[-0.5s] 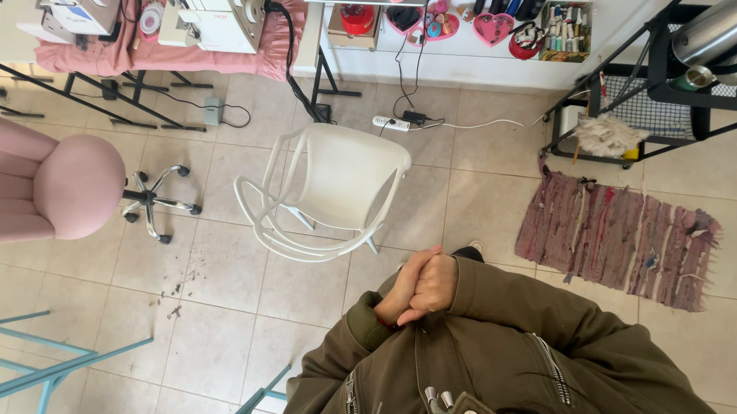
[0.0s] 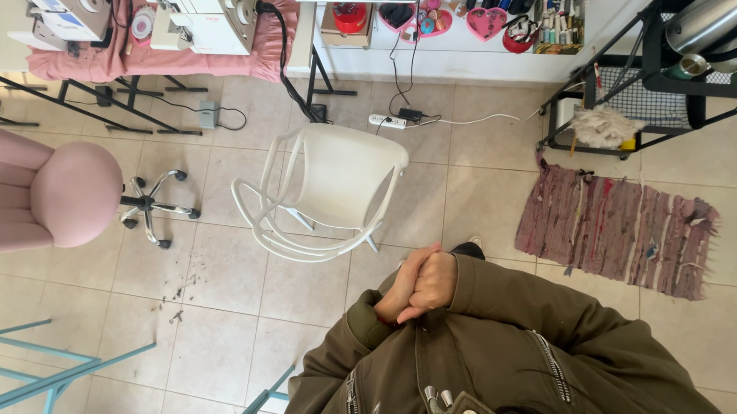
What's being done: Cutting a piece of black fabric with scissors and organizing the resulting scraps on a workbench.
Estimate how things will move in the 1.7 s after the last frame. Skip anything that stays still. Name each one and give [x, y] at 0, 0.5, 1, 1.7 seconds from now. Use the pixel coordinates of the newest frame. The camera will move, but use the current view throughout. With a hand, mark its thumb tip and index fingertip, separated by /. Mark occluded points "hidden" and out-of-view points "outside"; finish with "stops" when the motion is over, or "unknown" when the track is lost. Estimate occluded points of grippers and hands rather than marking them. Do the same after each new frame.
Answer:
left hand: [429, 258]/[441, 253] [443, 267]/[455, 261] [503, 281]/[503, 264] outside
right hand: [407, 321]/[424, 298] [426, 336]/[441, 310] outside/[530, 386] outside

